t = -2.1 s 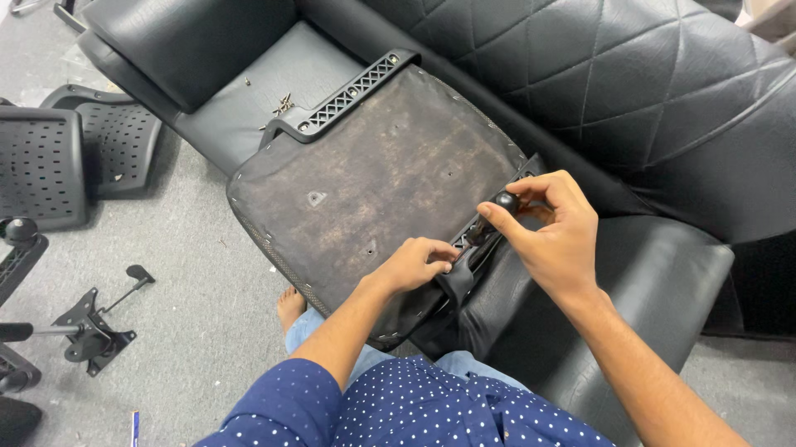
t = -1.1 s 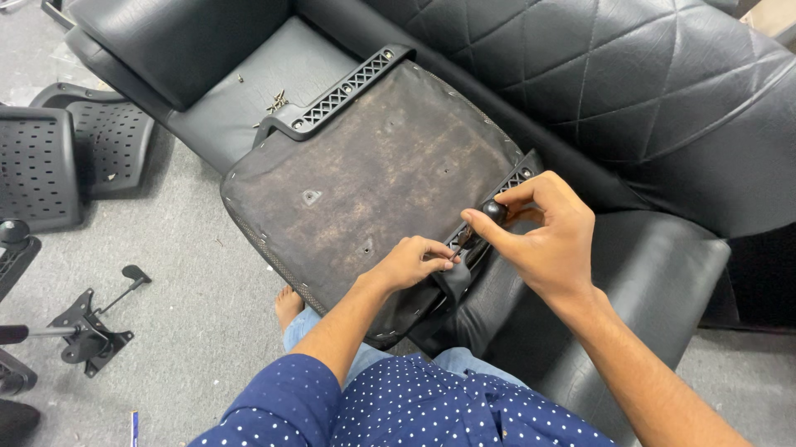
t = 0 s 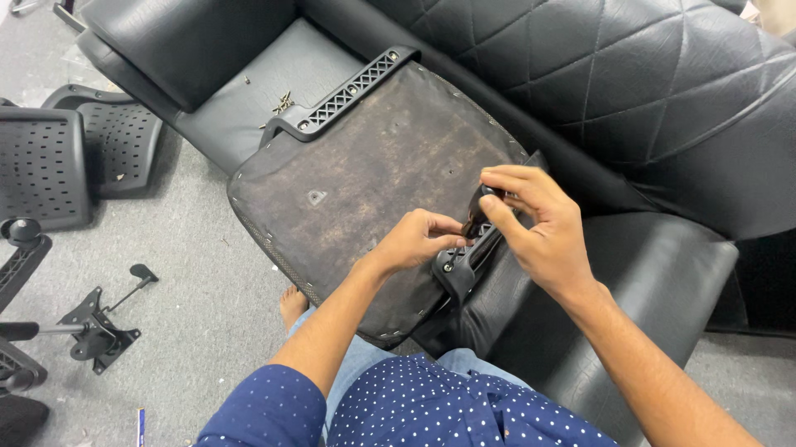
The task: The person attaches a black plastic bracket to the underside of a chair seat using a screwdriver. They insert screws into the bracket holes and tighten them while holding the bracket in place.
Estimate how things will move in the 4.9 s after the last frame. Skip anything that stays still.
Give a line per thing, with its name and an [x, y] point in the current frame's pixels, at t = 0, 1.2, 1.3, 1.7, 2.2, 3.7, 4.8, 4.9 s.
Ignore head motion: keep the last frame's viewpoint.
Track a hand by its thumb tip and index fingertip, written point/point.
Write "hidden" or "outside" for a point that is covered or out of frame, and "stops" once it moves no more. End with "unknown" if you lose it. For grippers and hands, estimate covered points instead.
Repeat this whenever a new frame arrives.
left hand: [463, 245]/[471, 235] [472, 238]/[487, 205] [471, 232]/[483, 203] [472, 239]/[484, 212] [473, 235]/[481, 201] [484, 235]/[482, 209] [481, 238]/[482, 198] [480, 235]/[481, 199]

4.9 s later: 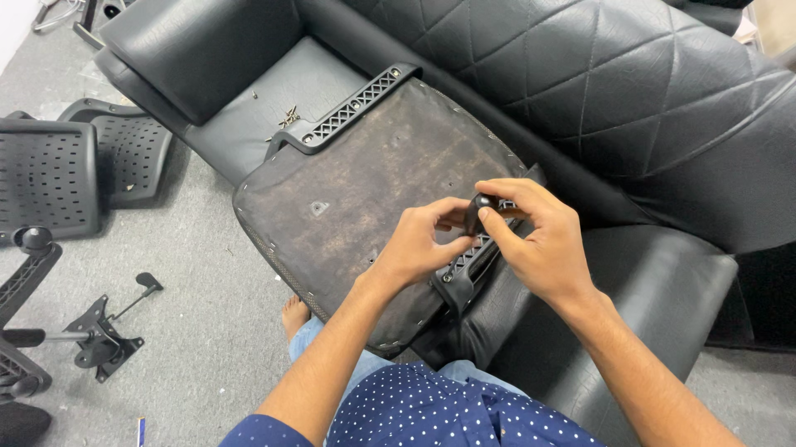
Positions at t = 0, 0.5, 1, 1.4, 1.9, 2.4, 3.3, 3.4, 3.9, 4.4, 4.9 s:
black-handled screwdriver: [475, 217] [474, 217] [476, 220] [478, 220] [484, 216] [481, 220] [478, 230] [475, 228] [482, 229] [482, 236] [478, 236]
left hand: [478, 240]/[480, 206] [474, 242]/[473, 211] [479, 248]/[474, 222] [478, 243]/[485, 209] [480, 243]/[483, 214] [458, 268]/[469, 251] [436, 276]/[451, 263] [439, 281]/[446, 264] [446, 282]/[447, 268] stops
right hand: [485, 210]/[482, 185] [480, 209]/[479, 185] [481, 220]/[477, 194] [483, 216]/[482, 193] [496, 212]/[492, 187] [483, 217]/[489, 190] [471, 225]/[479, 199] [472, 220]/[479, 195] [471, 215]/[500, 204] [474, 219]/[497, 212] [470, 219]/[493, 208]

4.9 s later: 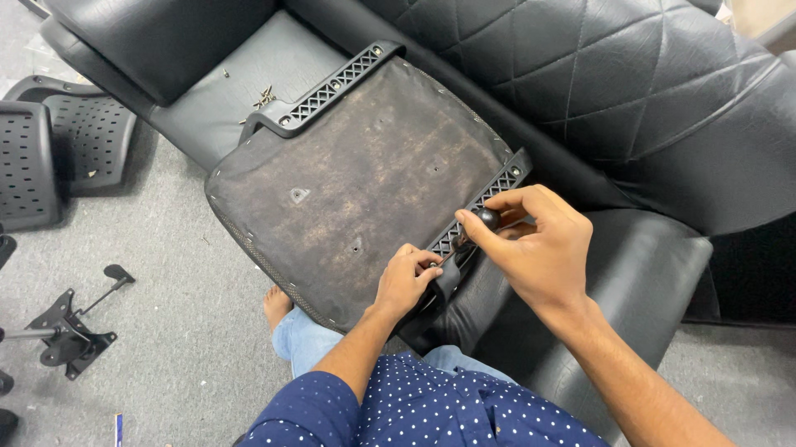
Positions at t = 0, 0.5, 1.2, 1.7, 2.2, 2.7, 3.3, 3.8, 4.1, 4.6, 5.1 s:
right hand: [465, 213]/[488, 201] [468, 216]/[490, 203] [467, 236]/[482, 211] [465, 226]/[475, 195] [466, 220]/[474, 200] [463, 222]/[472, 199] [454, 229]/[469, 207] [474, 213]/[469, 198] [468, 217]/[467, 196] [467, 217]/[465, 196] [455, 221]/[461, 205]

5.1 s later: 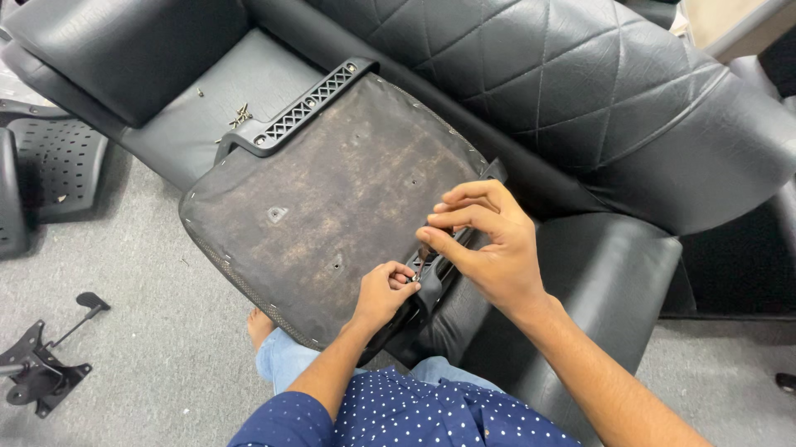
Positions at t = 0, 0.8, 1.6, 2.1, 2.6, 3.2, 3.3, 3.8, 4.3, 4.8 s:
right hand: [428, 234]/[432, 218] [442, 221]/[436, 206] [429, 231]/[431, 214] [428, 231]/[433, 214] [437, 226]/[442, 210] [441, 218]/[444, 206] [448, 216]/[450, 198] [436, 218]/[441, 201] [432, 224]/[433, 206] [440, 227]/[444, 195]

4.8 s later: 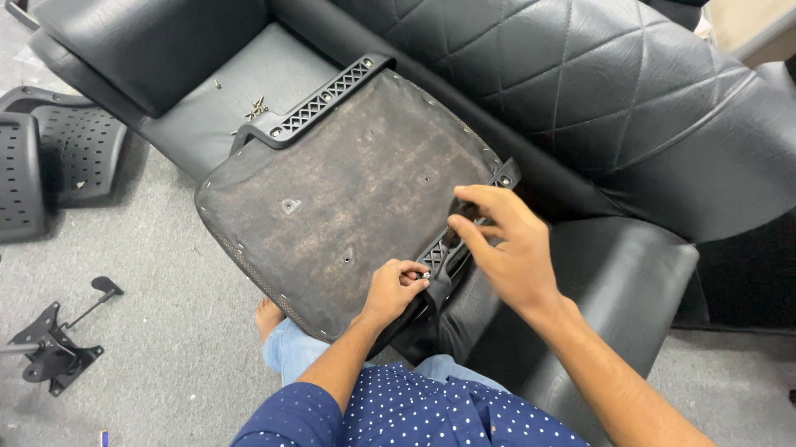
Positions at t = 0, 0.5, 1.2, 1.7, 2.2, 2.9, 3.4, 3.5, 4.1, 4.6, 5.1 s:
black-handled screwdriver: [456, 225] [477, 224] [541, 184] [518, 169] [510, 168] [524, 165] [522, 161] [514, 164] [511, 169] [509, 162] [502, 165]
left hand: [426, 284]/[424, 269] [428, 280]/[421, 273] [440, 237]/[439, 234] [460, 244]/[462, 219] [458, 246]/[463, 221] [455, 251]/[434, 221] [458, 251]/[442, 225] [458, 251]/[442, 224] [457, 253]/[443, 222] [453, 253]/[461, 217] [454, 254]/[458, 221]
right hand: [452, 220]/[457, 189] [478, 226]/[487, 193] [548, 182]/[567, 154] [527, 176]/[531, 141] [515, 165]/[518, 143] [535, 147]/[540, 135] [522, 142]/[537, 132] [510, 149]/[525, 136] [514, 166]/[514, 141] [498, 154]/[517, 137] [495, 159]/[506, 135]

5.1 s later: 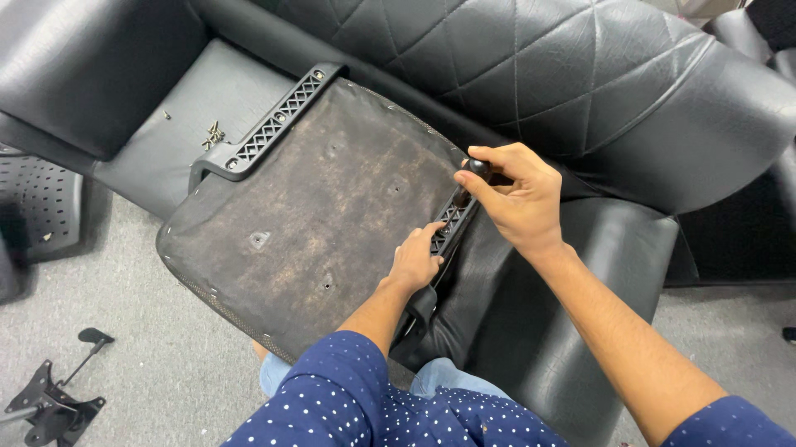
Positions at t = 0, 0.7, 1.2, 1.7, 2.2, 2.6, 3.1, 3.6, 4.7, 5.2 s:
left hand: [441, 261]/[441, 225] [441, 263]/[431, 223] [439, 260]/[441, 223] [440, 262]/[435, 222] [441, 261]/[435, 222] [440, 262]/[438, 227] [440, 261]/[437, 226] [439, 263]/[442, 228] [439, 262]/[426, 218] [438, 260]/[428, 219]
right hand: [462, 175]/[471, 149] [461, 176]/[470, 146] [460, 173]/[475, 145] [459, 187]/[460, 157] [471, 171]/[481, 148] [485, 159]/[488, 135] [475, 156]/[474, 132] [468, 167]/[480, 130] [474, 171]/[486, 135] [479, 170]/[495, 136]

